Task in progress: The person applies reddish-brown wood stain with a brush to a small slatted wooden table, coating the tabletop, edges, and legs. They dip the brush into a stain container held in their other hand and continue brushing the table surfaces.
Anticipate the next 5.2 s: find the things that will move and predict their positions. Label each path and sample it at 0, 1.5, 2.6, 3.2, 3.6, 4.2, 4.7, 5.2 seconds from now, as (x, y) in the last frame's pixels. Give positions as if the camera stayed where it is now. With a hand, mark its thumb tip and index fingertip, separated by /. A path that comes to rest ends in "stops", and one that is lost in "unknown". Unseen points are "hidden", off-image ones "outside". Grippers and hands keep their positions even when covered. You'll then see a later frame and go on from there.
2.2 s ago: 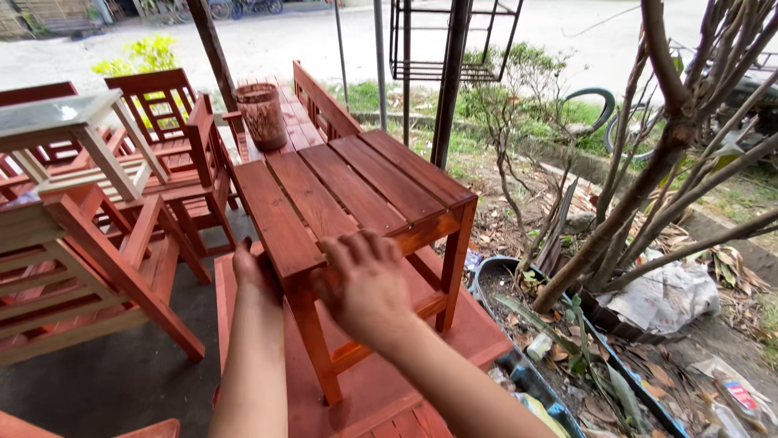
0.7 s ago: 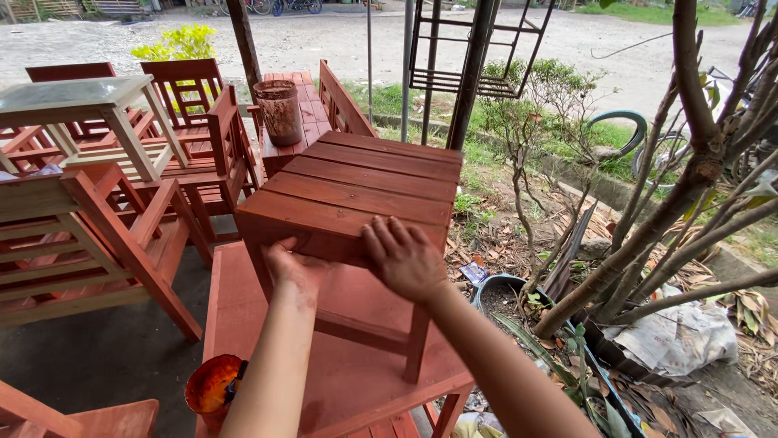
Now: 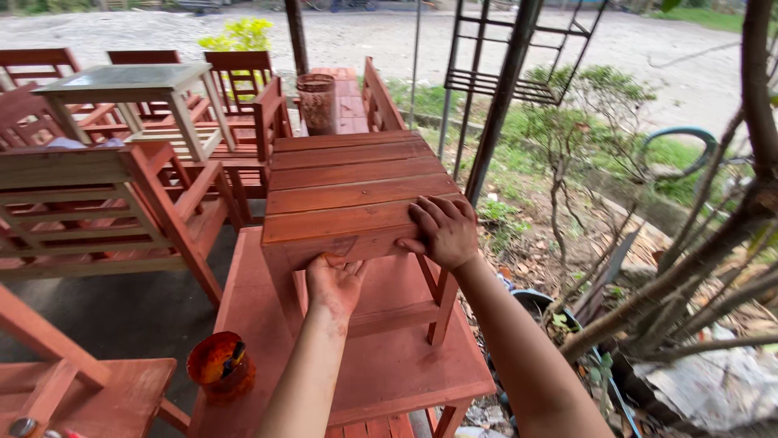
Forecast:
orange-red stain cup: (221, 366) (233, 343) (245, 329) (216, 352) (241, 336) (277, 330) (261, 327) (229, 331)
paintbrush with black and yellow handle: (232, 361) (249, 344) (264, 316) (234, 376) (248, 349) (335, 314) (370, 294) (342, 266)
left hand: (340, 256)/(345, 236) (273, 356)/(216, 333) (274, 324)/(210, 311) (267, 341)/(186, 326) (281, 334)/(212, 309) (311, 344)/(245, 305) (303, 346)/(241, 306) (278, 346)/(234, 310)
right hand: (398, 241)/(414, 205) (247, 360)/(258, 336) (267, 315)/(281, 300) (238, 402)/(228, 375) (236, 370)/(242, 338) (362, 285)/(370, 291) (433, 280)/(420, 285) (355, 280)/(363, 278)

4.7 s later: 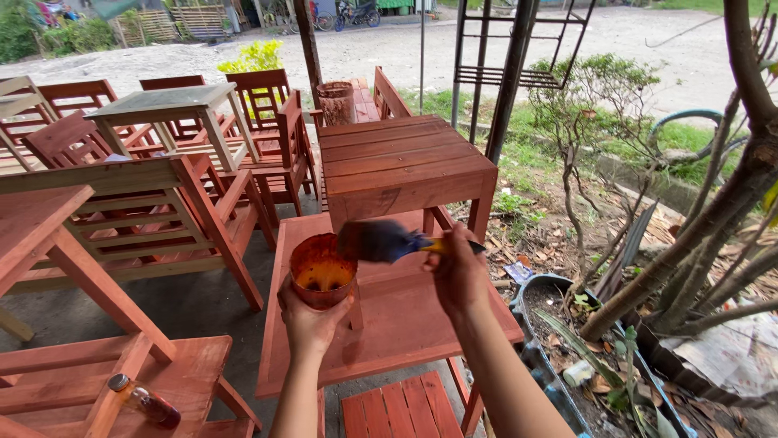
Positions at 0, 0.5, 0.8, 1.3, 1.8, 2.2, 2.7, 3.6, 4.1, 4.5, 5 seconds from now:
orange-red stain cup: (323, 273) (298, 278) (307, 281) (279, 286) (294, 277) (284, 281) (276, 281) (277, 286) (275, 282) stops
paintbrush with black and yellow handle: (411, 243) (385, 224) (471, 217) (390, 237) (468, 223) (435, 231) (422, 230) (409, 233) (397, 244) (384, 248) (418, 228)
left hand: (353, 299)/(298, 268) (332, 298)/(292, 272) (343, 299)/(305, 273) (317, 307)/(275, 279) (330, 298)/(287, 273) (322, 300)/(281, 273) (316, 302)/(270, 276) (315, 305)/(272, 278) (315, 302)/(280, 273) (317, 298)/(274, 271) (316, 302)/(273, 276)
right hand: (464, 228)/(453, 235) (396, 236)/(403, 233) (482, 231)/(487, 230) (384, 257)/(388, 253) (477, 236)/(481, 236) (429, 248)/(432, 245) (431, 242)/(434, 243) (405, 248)/(411, 251) (397, 259)/(403, 262) (383, 265)/(391, 268) (419, 242)/(424, 247)

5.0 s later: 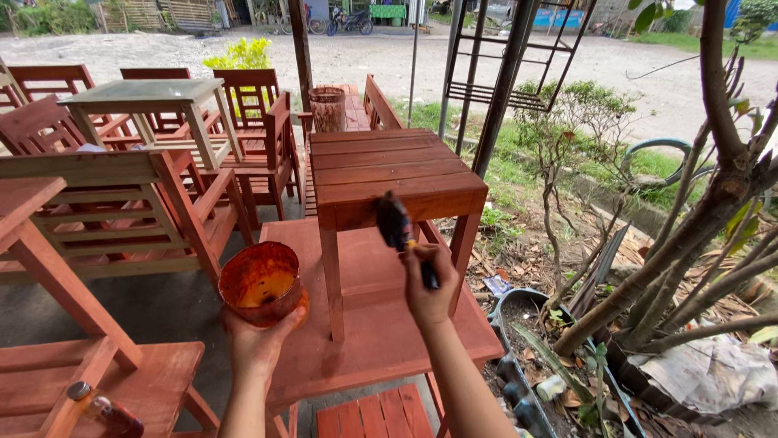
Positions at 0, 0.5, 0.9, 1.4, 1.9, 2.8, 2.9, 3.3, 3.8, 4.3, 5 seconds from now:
orange-red stain cup: (260, 285) (252, 279) (259, 283) (248, 285) (276, 274) (283, 276) (291, 277) (268, 289) (310, 304) (296, 313) (265, 317)
paintbrush with black and yellow handle: (406, 241) (337, 262) (423, 248) (428, 241) (484, 223) (466, 236) (506, 234) (390, 259) (381, 301) (308, 314) (285, 327)
left hand: (298, 312)/(255, 283) (294, 305)/(244, 275) (296, 306)/(243, 275) (288, 305)/(236, 281) (313, 296)/(262, 266) (321, 298)/(280, 268) (327, 300)/(280, 268) (306, 308)/(256, 288) (329, 321)/(273, 292) (313, 323)/(263, 299) (278, 329)/(228, 304)
right hand: (407, 255)/(411, 260) (346, 277)/(357, 278) (423, 257)/(428, 257) (424, 252)/(431, 252) (489, 230)/(492, 233) (472, 246)/(474, 247) (510, 244)/(513, 246) (393, 272)/(398, 276) (400, 287)/(408, 291) (302, 320)/(321, 304) (278, 326)/(295, 320)

